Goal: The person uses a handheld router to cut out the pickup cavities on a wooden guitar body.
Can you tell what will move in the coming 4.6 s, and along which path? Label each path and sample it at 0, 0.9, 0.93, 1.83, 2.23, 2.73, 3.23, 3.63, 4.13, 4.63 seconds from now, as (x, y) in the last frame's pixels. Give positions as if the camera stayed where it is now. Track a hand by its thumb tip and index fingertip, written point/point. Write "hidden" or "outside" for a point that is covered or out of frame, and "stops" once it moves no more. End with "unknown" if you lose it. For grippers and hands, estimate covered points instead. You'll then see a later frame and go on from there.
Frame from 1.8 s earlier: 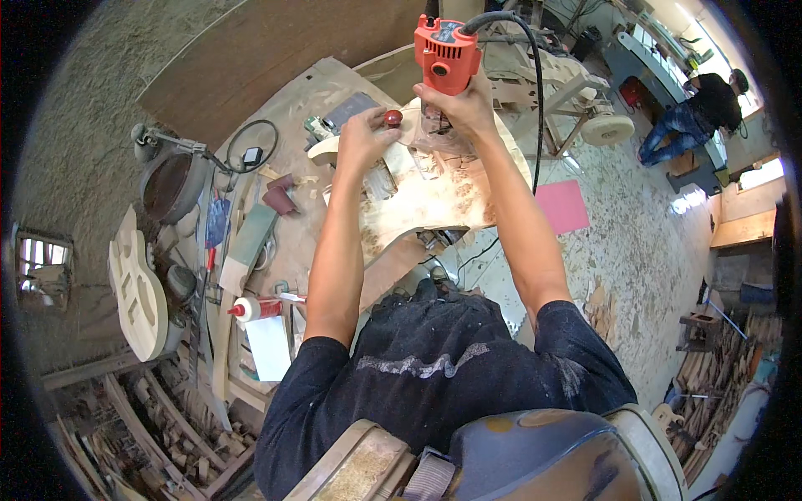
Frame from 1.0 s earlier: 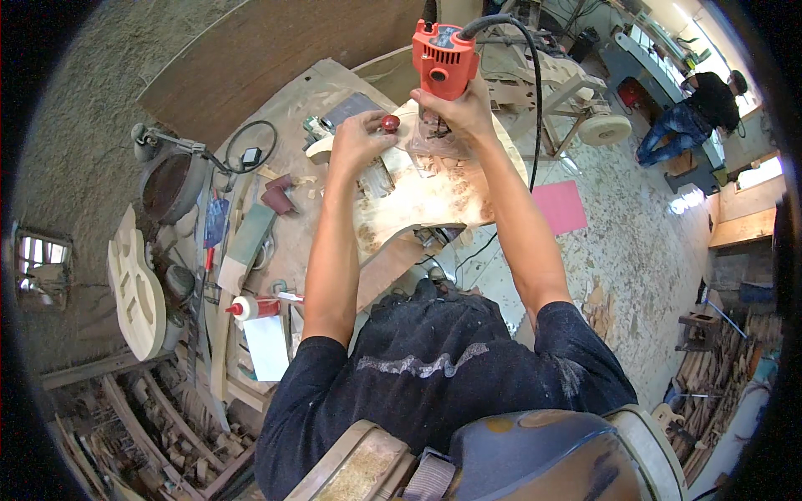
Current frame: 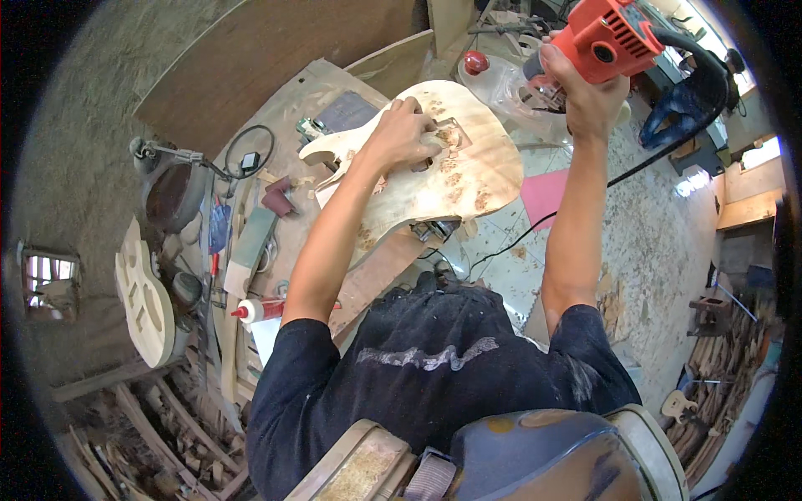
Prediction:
red handheld router: (586, 58) (638, 105) (639, 105) (673, 135) (664, 134) (668, 119) (655, 105) (617, 63) (497, 50) (430, 85)
pale wooden guitar body with knots: (426, 170) (426, 170) (426, 170) (415, 167) (402, 183) (408, 192) (438, 194) (447, 185) (442, 191) (442, 191)
left hand: (436, 151)/(430, 129) (392, 76)/(373, 76) (395, 75)/(377, 74) (370, 138)/(339, 136) (354, 186)/(333, 198) (356, 206)/(370, 218) (450, 247)/(461, 258) (484, 244)/(492, 255) (341, 148)/(348, 141) (391, 155)/(374, 135)
right hand: (547, 49)/(567, 33) (612, 89)/(645, 67) (613, 89)/(646, 67) (651, 112)/(684, 101) (655, 113)/(692, 96) (655, 97)/(677, 77) (639, 77)/(661, 64) (590, 48)/(601, 27) (450, 67)/(465, 50) (396, 108)/(415, 76)

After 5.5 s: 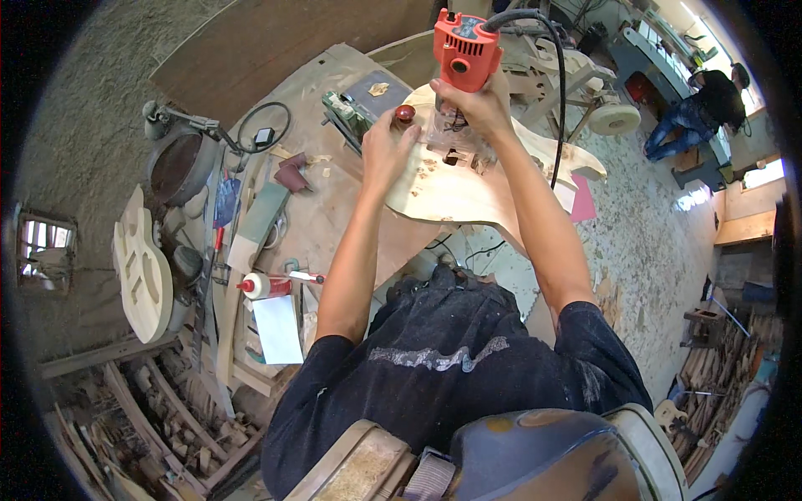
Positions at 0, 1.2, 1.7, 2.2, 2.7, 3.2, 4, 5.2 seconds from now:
red handheld router: (461, 70) (440, 63) (436, 67) (440, 64) (452, 65) (461, 68) (439, 65) (603, 62)
left hand: (418, 129)/(404, 113) (400, 122)/(389, 110) (395, 127)/(386, 114) (398, 126)/(387, 112) (407, 126)/(395, 112) (415, 128)/(402, 114) (398, 124)/(388, 111) (444, 149)/(445, 131)
right hand: (432, 85)/(450, 62) (416, 79)/(433, 56) (412, 84)/(429, 57) (416, 80)/(434, 53) (423, 83)/(436, 70) (430, 85)/(443, 67) (413, 86)/(428, 62) (573, 46)/(595, 28)

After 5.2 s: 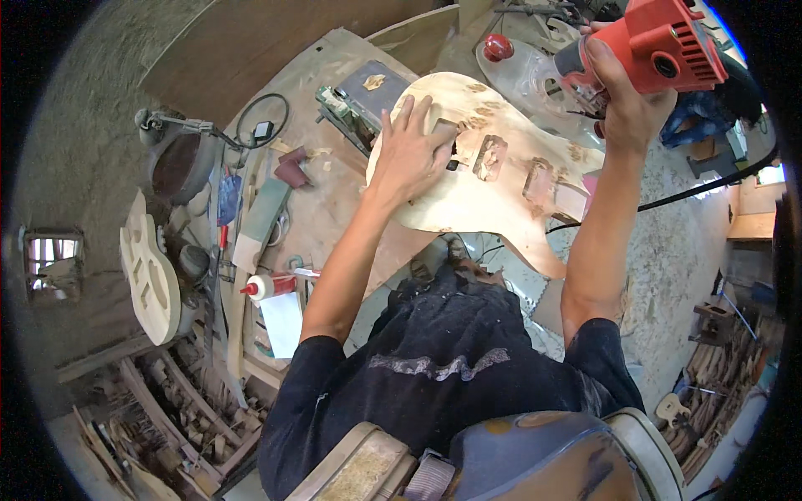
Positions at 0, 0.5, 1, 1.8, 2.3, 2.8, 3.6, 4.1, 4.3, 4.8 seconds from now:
red handheld router: (627, 63) (599, 51) (466, 62) (471, 62) (479, 63) (486, 65) (473, 60) (481, 61) (486, 62) (470, 59)
left hand: (445, 147)/(446, 127) (418, 131)/(423, 121) (411, 122)/(400, 111) (416, 120)/(408, 105) (420, 122)/(411, 107) (427, 124)/(415, 107) (417, 120)/(408, 106) (421, 121)/(410, 108) (424, 122)/(412, 108) (417, 120)/(407, 105)
right hand: (591, 42)/(618, 21) (557, 41)/(577, 18) (429, 84)/(443, 65) (437, 78)/(444, 70) (444, 81)/(454, 68) (450, 83)/(460, 69) (437, 80)/(447, 67) (445, 81)/(455, 69) (450, 83)/(464, 64) (435, 79)/(446, 67)

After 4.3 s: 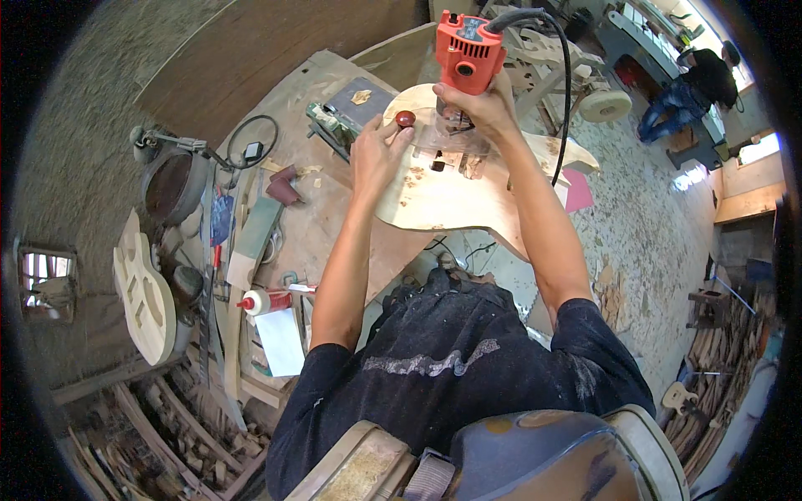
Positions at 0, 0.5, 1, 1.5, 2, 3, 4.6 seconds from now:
red handheld router: (465, 71) (450, 70) (445, 72) (428, 68) (421, 71) (410, 92) (640, 68)
left hand: (410, 132)/(398, 120) (403, 131)/(393, 118) (397, 132)/(390, 119) (385, 130)/(378, 120) (379, 133)/(373, 123) (366, 155)/(362, 143) unknown
right hand: (434, 91)/(445, 74) (420, 88)/(428, 78) (414, 90)/(424, 79) (400, 92)/(410, 64) (394, 95)/(408, 55) (382, 120)/(399, 78) (591, 53)/(624, 35)

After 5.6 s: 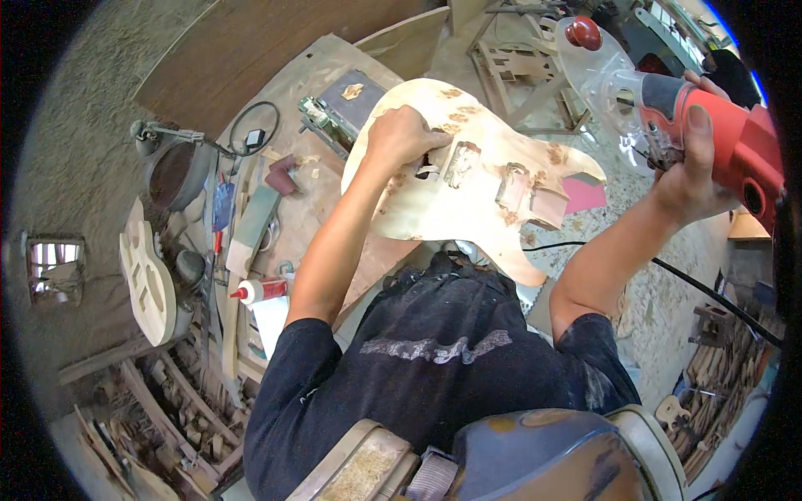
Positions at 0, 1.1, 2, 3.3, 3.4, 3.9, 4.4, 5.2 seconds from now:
red handheld router: (702, 132) (675, 107) (680, 114) (678, 120) (681, 121) (679, 125) (693, 148) (704, 197)
left hand: (448, 141)/(418, 146) (446, 145)/(417, 157) (436, 171)/(415, 167) (432, 166)/(417, 163) (423, 144)/(411, 143) (450, 148)/(429, 141) (323, 104)/(312, 100) (438, 136)/(435, 133)

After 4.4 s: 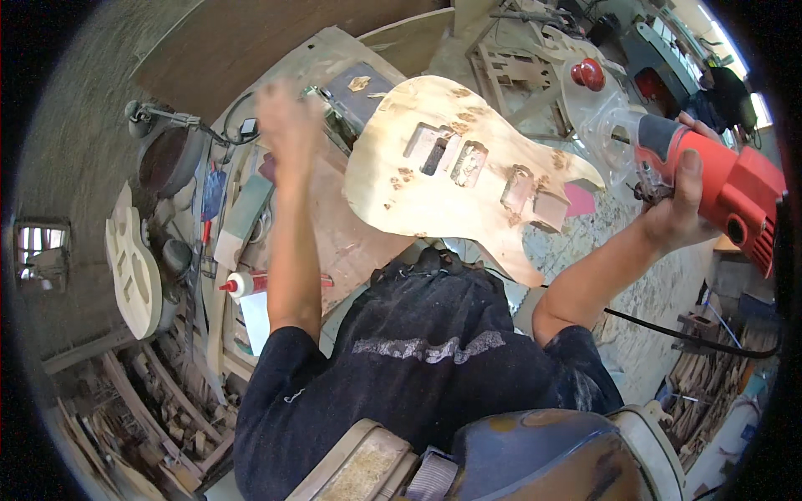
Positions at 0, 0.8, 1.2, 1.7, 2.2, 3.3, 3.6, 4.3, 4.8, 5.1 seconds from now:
red handheld router: (697, 165) (704, 211) (708, 228) (709, 230) (706, 216) (540, 103) (609, 122) (614, 104) (482, 71) (459, 51)
pale wooden guitar body with knots: (461, 170) (461, 170) (461, 170) (463, 171) (445, 167) (466, 172) (467, 163) (437, 144) (443, 176) (443, 176)
left hand: (331, 93)/(320, 88) (444, 135)/(441, 132) (395, 108)/(389, 97) (408, 134)/(360, 116) (355, 178)/(378, 176) (436, 192)/(411, 175) (406, 161)/(375, 149) (383, 190)/(386, 190) (442, 156)/(413, 149) (465, 144)/(433, 151)
right hand: (686, 141)/(720, 137) (702, 193)/(736, 183) (707, 210)/(741, 200) (707, 215)/(736, 202) (699, 198)/(724, 178) (498, 114)/(519, 94) (558, 110)/(590, 97) (575, 94)/(595, 72) (442, 103)/(452, 66) (425, 76)/(444, 48)

